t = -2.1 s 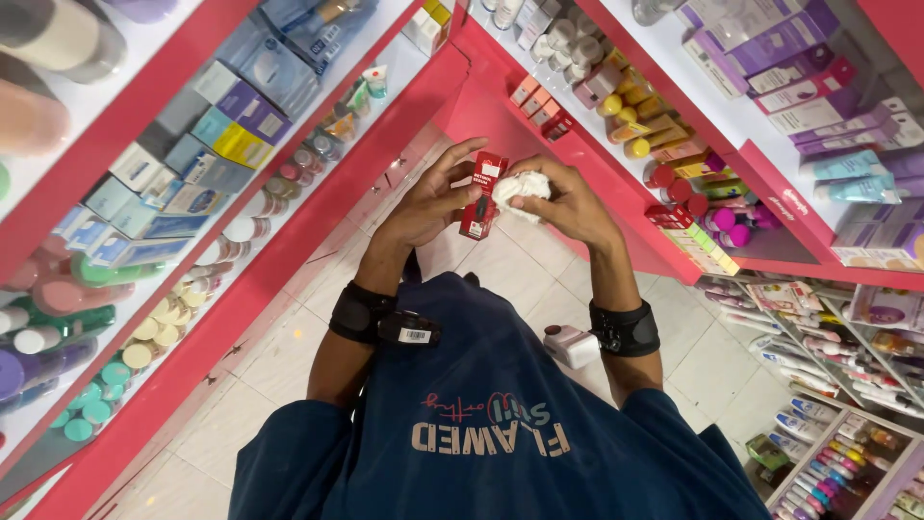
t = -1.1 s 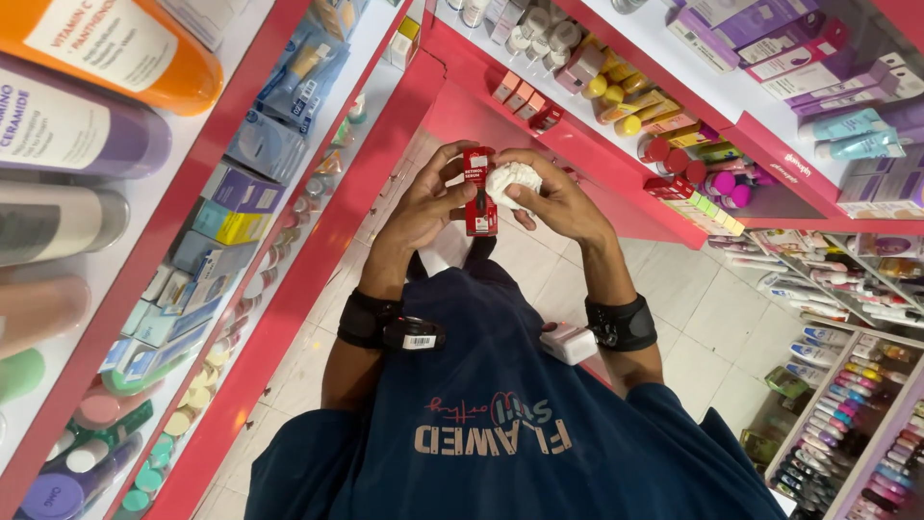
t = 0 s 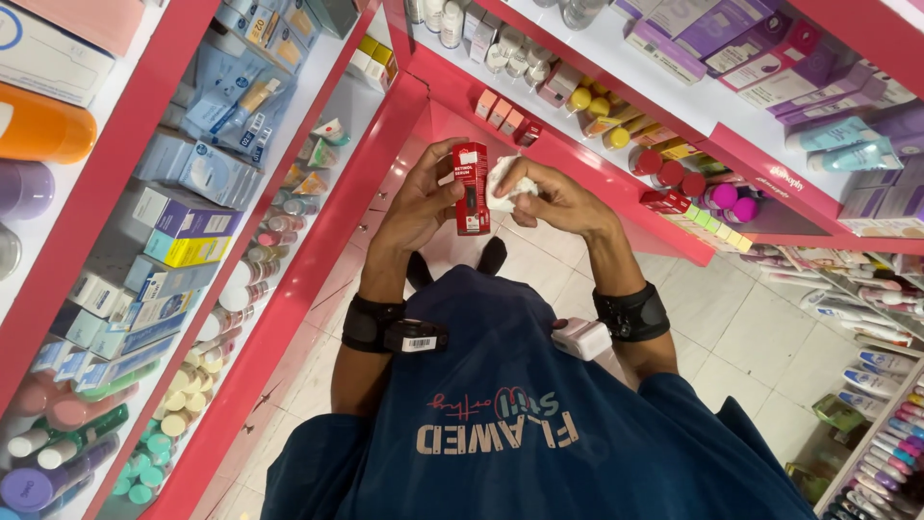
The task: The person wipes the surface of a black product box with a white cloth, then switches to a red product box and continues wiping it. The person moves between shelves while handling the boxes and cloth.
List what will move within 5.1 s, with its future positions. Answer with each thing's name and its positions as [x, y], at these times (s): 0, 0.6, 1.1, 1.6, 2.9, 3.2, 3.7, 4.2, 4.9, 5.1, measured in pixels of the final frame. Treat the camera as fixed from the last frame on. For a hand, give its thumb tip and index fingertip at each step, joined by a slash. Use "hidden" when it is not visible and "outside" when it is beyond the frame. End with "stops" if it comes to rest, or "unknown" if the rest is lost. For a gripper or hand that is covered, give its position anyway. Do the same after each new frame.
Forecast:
red product box: [471, 189] [472, 194] [470, 197] [469, 201] [466, 198] [469, 202] [449, 208] [403, 226] [400, 235] [411, 230]
crumpled white cloth: [507, 185] [508, 181] [503, 195] [501, 195] [491, 215] [492, 193] [479, 206] [429, 217] [424, 232] [437, 218]
left hand: [463, 183]/[466, 142] [466, 189]/[466, 147] [463, 191]/[464, 150] [464, 195]/[463, 154] [460, 191]/[458, 153] [463, 195]/[463, 155] [439, 201]/[437, 161] [394, 222]/[390, 185] [388, 229]/[393, 189] [399, 223]/[404, 182]
right hand: [518, 200]/[503, 199] [505, 190]/[496, 147] [507, 194]/[497, 193] [503, 193]/[492, 191] [500, 195]/[497, 216] [511, 173]/[498, 192] [487, 204]/[474, 206] [434, 214]/[424, 218] [426, 230]/[415, 232] [440, 219]/[430, 217]

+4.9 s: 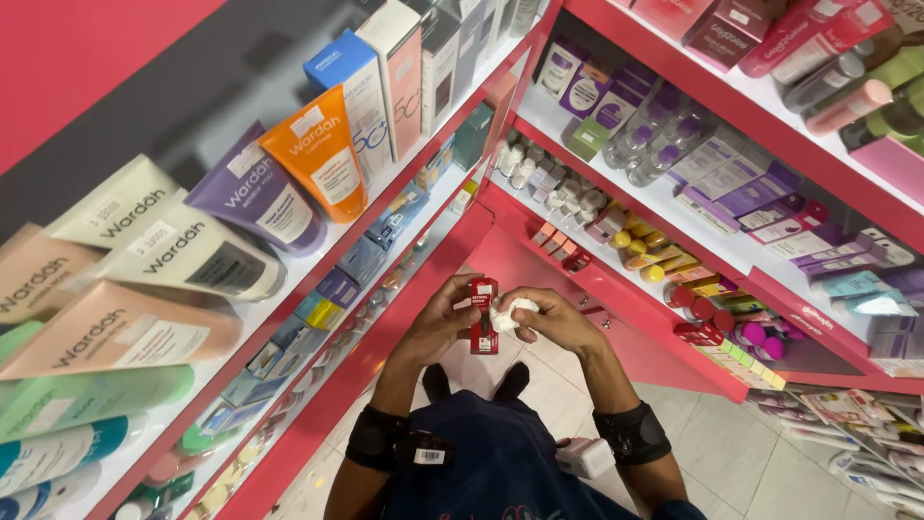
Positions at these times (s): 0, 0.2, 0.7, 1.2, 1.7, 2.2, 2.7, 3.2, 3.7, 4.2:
red product box: [484, 316] [497, 312] [560, 301] [608, 320] [606, 337] [613, 344] [639, 350] [652, 351] [650, 356] [635, 346]
crumpled white cloth: [510, 313] [522, 303] [588, 317] [636, 337] [641, 329] [651, 332] [681, 347] [704, 355] [693, 347] [700, 355]
left hand: [479, 308]/[480, 279] [491, 303]/[493, 273] [556, 293]/[559, 259] [608, 312]/[608, 282] [607, 331]/[609, 298] [614, 338]/[615, 304] [639, 345]/[639, 309] [652, 348]/[651, 308] [650, 354]/[649, 315] [630, 337]/[635, 319]
right hand: [513, 312]/[501, 314] [526, 304]/[514, 303] [591, 318]/[578, 317] [640, 336]/[625, 333] [644, 331]/[631, 323] [654, 334]/[642, 328] [682, 346]/[669, 339] [705, 357]/[692, 348] [694, 347]/[681, 340] [703, 356]/[688, 351]

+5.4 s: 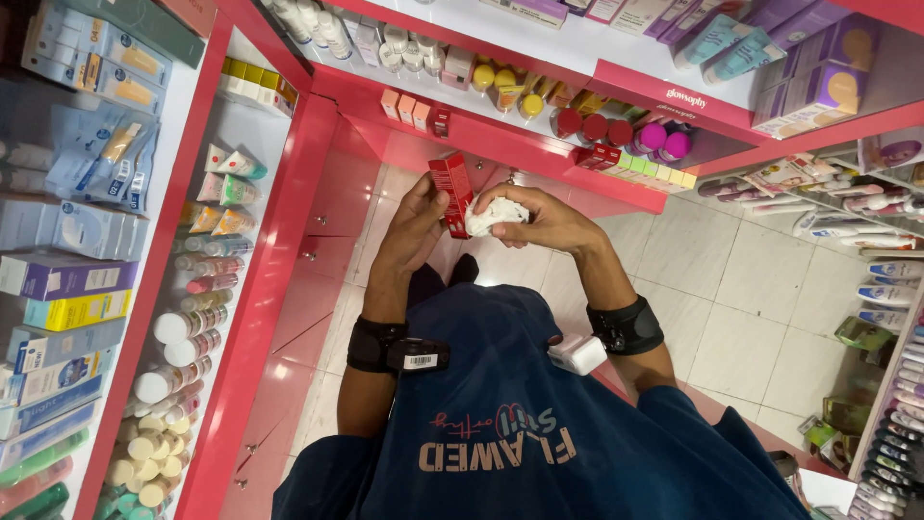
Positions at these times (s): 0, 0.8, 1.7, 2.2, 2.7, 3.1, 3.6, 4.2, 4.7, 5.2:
red product box: [455, 195] [469, 217] [460, 217] [465, 219] [464, 218] [465, 215] [458, 212] stops
crumpled white cloth: [494, 217] [494, 216] [491, 217] [492, 220] [489, 224] [497, 235] [491, 231] [484, 229] stops
left hand: [444, 194]/[454, 169] [462, 213]/[470, 186] [453, 215]/[462, 191] [456, 214]/[466, 195] [454, 213]/[466, 195] [456, 209]/[468, 191] [449, 209]/[458, 191] [443, 207]/[453, 188] [448, 212]/[457, 191] [441, 205]/[455, 187]
right hand: [491, 233]/[478, 217] [500, 214]/[482, 212] [496, 214]/[480, 217] [492, 217]/[481, 214] [490, 225]/[478, 225] [495, 237]/[486, 242] [485, 242]/[480, 232] [478, 238]/[472, 233] [485, 228]/[481, 220] [482, 226]/[473, 224]

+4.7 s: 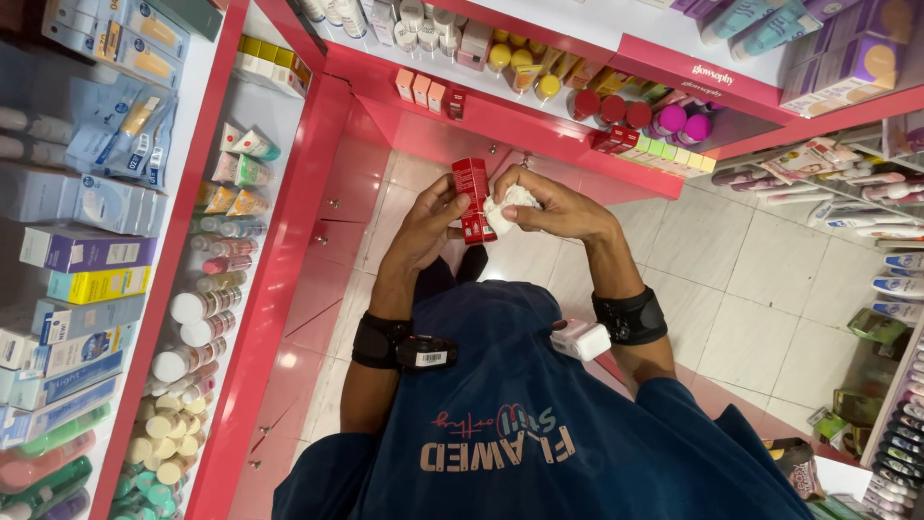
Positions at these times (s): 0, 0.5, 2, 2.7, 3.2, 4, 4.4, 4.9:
red product box: [475, 201] [470, 198] [471, 196] [465, 187] [446, 192] [441, 199] [446, 199] [466, 206]
left hand: [466, 196]/[475, 176] [460, 189]/[473, 172] [464, 189]/[476, 173] [459, 184]/[464, 165] [444, 190]/[443, 179] [435, 194]/[436, 184] [439, 194]/[443, 185] [468, 222]/[465, 188]
right hand: [505, 213]/[501, 204] [503, 211]/[493, 209] [497, 211]/[491, 217] [508, 224]/[500, 225] [508, 194]/[503, 196] [505, 204]/[498, 206] [507, 206]/[500, 209] [518, 204]/[509, 210]

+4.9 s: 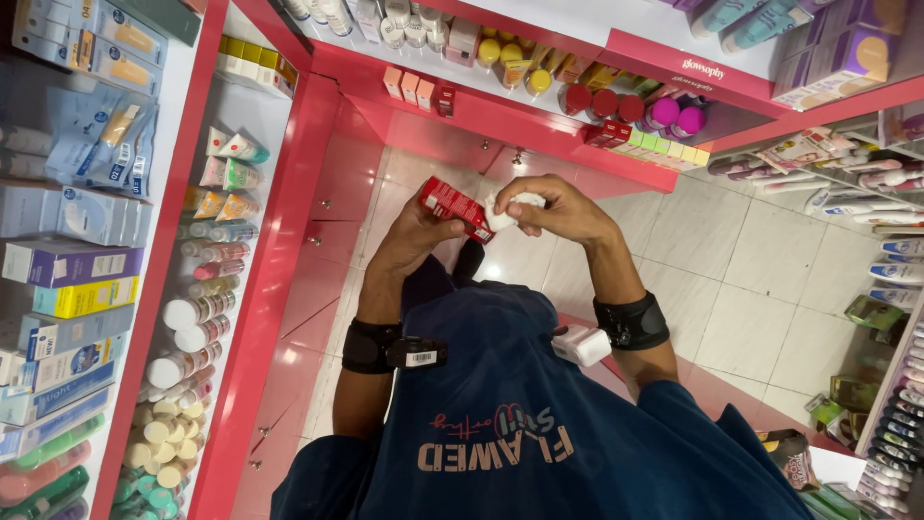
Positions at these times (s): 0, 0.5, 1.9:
red product box: [458, 209] [479, 226] [411, 196]
crumpled white cloth: [511, 208] [500, 201] [441, 201]
left hand: [460, 226]/[456, 191] [475, 235]/[478, 191] [401, 201]/[413, 170]
right hand: [509, 208]/[500, 213] [500, 199]/[492, 205] [430, 203]/[424, 208]

